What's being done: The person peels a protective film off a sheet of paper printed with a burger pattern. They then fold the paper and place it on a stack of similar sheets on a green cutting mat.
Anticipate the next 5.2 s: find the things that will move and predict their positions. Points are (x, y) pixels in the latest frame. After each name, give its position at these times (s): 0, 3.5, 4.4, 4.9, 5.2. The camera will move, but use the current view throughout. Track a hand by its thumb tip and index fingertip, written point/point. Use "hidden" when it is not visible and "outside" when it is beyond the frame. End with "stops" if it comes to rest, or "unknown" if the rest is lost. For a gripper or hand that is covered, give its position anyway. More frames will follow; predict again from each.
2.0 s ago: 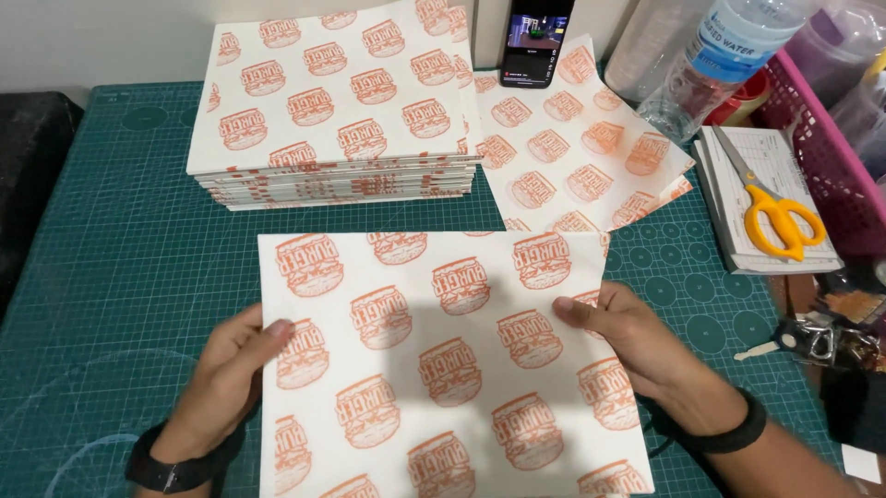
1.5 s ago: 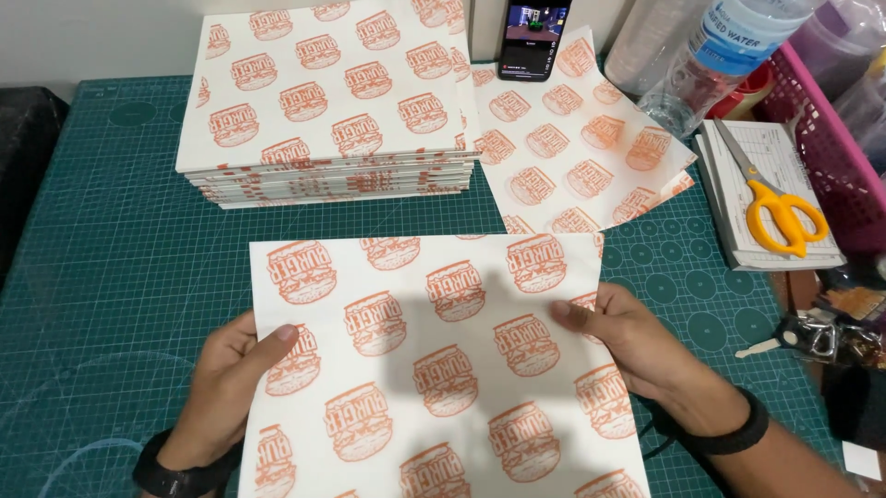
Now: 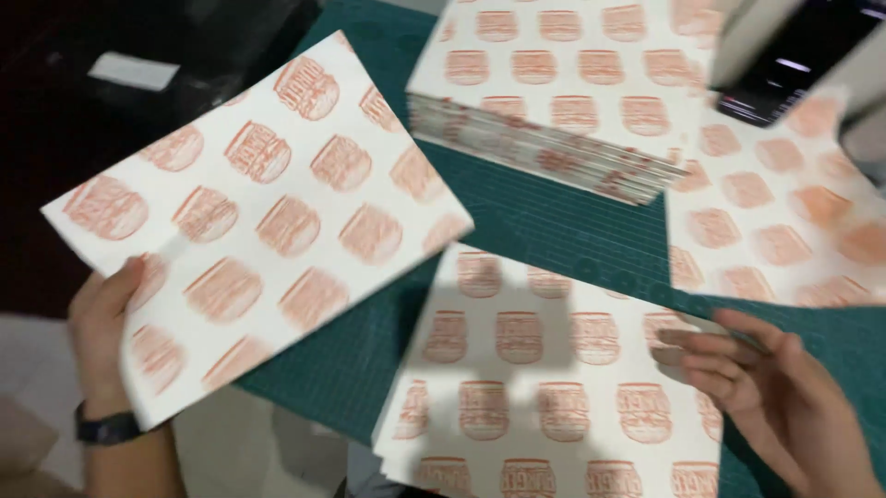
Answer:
bundle of burger-print sheets: (256, 228) (277, 217) stops
left hand: (154, 264)/(155, 240) outside (682, 344)/(686, 308) (665, 340)/(671, 305) (664, 338)/(670, 304)
right hand: (788, 338)/(722, 316) (777, 321)/(770, 307) (719, 344)/(731, 320) (712, 343)/(726, 320) (715, 343)/(720, 332)

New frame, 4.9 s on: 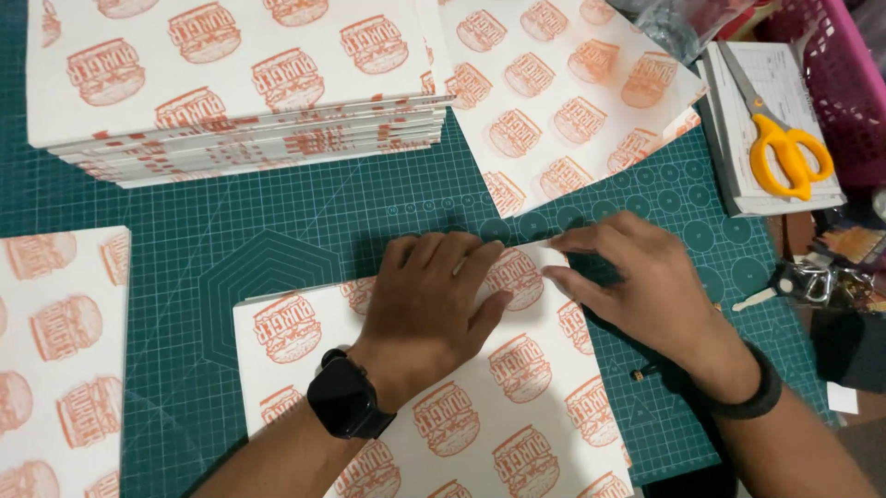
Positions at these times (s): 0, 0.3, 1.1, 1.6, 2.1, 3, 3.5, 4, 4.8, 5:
left hand: (506, 294)/(499, 250) (504, 293)/(497, 250) (486, 299)/(495, 297) (486, 295)/(501, 298) (482, 291)/(501, 302) (483, 292)/(498, 304) (483, 291)/(496, 301) (485, 293)/(497, 298) (477, 295)/(503, 296) (478, 295)/(494, 302)
right hand: (549, 269)/(551, 242) (551, 271)/(550, 257) (558, 291)/(562, 275) (557, 274)/(557, 255) (561, 267)/(562, 249) (565, 290)/(570, 268) (556, 293)/(559, 277) (558, 281)/(556, 268) (567, 269)/(571, 247) (564, 295)/(566, 272)

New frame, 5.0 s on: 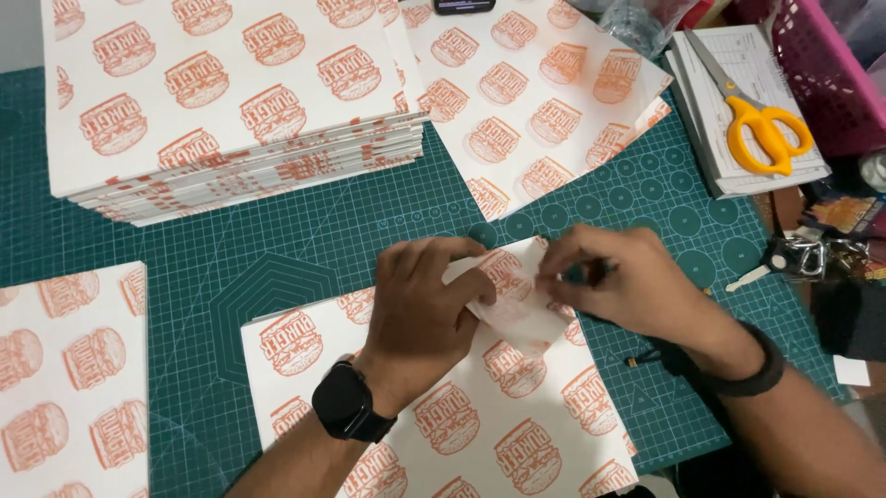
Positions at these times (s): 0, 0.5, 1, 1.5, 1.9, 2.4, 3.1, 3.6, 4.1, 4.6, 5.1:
left hand: (467, 292)/(483, 298) (467, 291)/(484, 297) (472, 292)/(487, 294) (470, 291)/(486, 298) (471, 294)/(489, 298) (478, 293)/(492, 289) (479, 293)/(488, 291) (481, 290)/(486, 294) (472, 291)/(486, 294) (464, 297)/(480, 304) (464, 347)/(478, 363)
right hand: (550, 286)/(548, 263) (550, 282)/(549, 263) (548, 284)/(547, 261) (554, 265)/(550, 249) (554, 260)/(552, 241) (552, 267)/(550, 250) (552, 274)/(548, 258) (559, 272)/(540, 260) (551, 265)/(542, 245) (554, 260)/(551, 244) (551, 259)/(547, 232)

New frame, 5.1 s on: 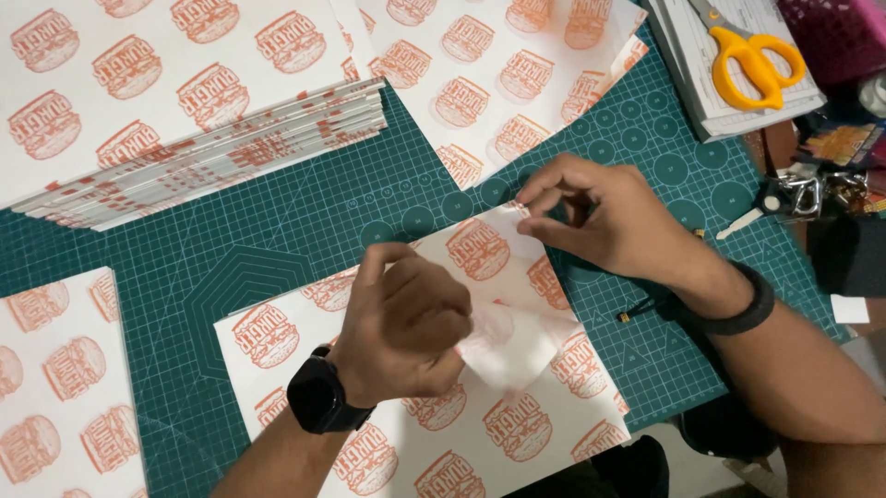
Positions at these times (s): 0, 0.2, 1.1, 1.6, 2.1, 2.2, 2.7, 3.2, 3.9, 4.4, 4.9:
thin batch of burger-print sheets: (421, 368) (423, 368) (434, 360) (431, 370) (402, 390) (393, 389) (408, 388) (411, 386) (409, 385) (414, 376) (416, 374)
left hand: (441, 325)/(456, 340) (430, 341)/(443, 354) (457, 394)/(430, 335) (407, 356)/(406, 342) (365, 317)/(375, 334) (338, 325)/(348, 336) (421, 319)/(394, 295) (416, 273)/(397, 293) (415, 280)/(397, 288) (451, 271)/(464, 277) (455, 275)/(456, 294)
right hand: (527, 224)/(520, 197) (523, 222)/(521, 205) (532, 299)/(516, 275) (519, 243)/(516, 221) (572, 223)/(567, 237) (558, 238)/(552, 247) (543, 359)/(484, 298) (520, 442)/(457, 296) (532, 422)/(486, 312) (529, 292)/(530, 292) (531, 245)/(521, 248)

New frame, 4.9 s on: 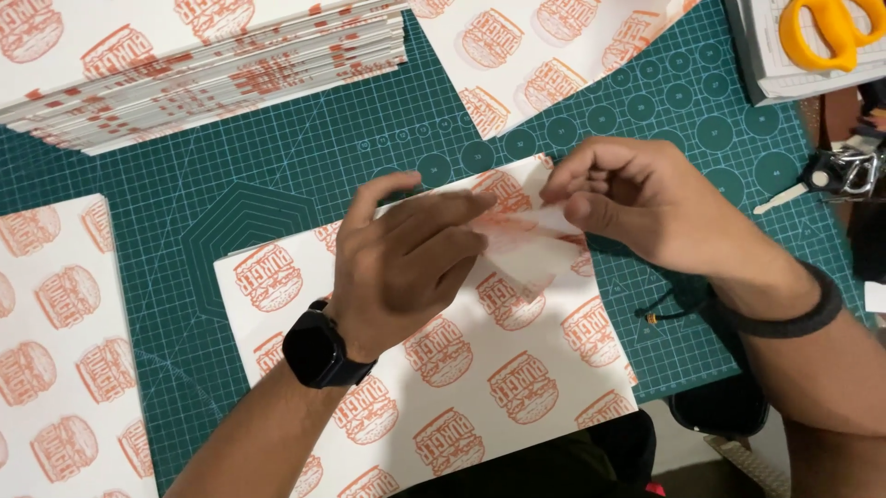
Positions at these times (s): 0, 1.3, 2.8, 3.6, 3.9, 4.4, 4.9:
thin batch of burger-print sheets: (425, 329) (436, 339) (436, 358) (439, 321) (433, 320) (430, 328) (428, 358)
left hand: (475, 228)/(475, 248) (421, 320)/(431, 345) (394, 367)/(405, 386) (495, 279)/(511, 267) (494, 257)/(503, 255) (502, 256)/(495, 264) (383, 351)/(422, 327)
right hand: (559, 202)/(547, 205) (619, 145)/(546, 162) (574, 179)/(552, 167) (570, 204)/(550, 202) (569, 290)/(551, 235) (541, 241)/(541, 249) (570, 150)/(567, 146)

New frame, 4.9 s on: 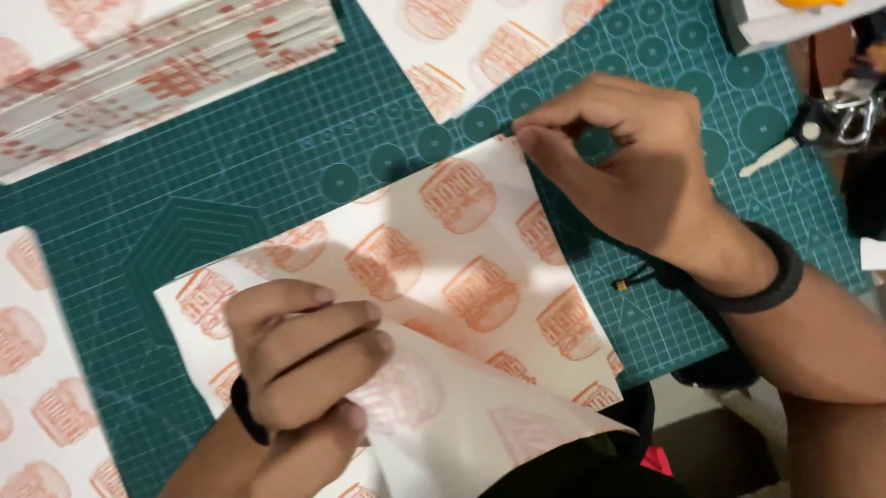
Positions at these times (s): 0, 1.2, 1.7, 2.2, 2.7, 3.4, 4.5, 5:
thin batch of burger-print sheets: (381, 387) (364, 378) (382, 395) (370, 383) (373, 360) (384, 354) (441, 297) (226, 375)
left hand: (324, 390)/(375, 350) (397, 441)/(422, 438) (331, 420)/(344, 430) (366, 365)/(348, 326) (429, 264)/(437, 276) (431, 240)/(442, 238) (487, 269)/(447, 201) (44, 315)/outside
right hand: (524, 135)/(521, 130) (525, 152)/(505, 155) (531, 124)/(531, 127) (605, 180)/(537, 190) (608, 315)/(525, 158) (536, 310)/(570, 172) (620, 231)/(614, 231) unknown

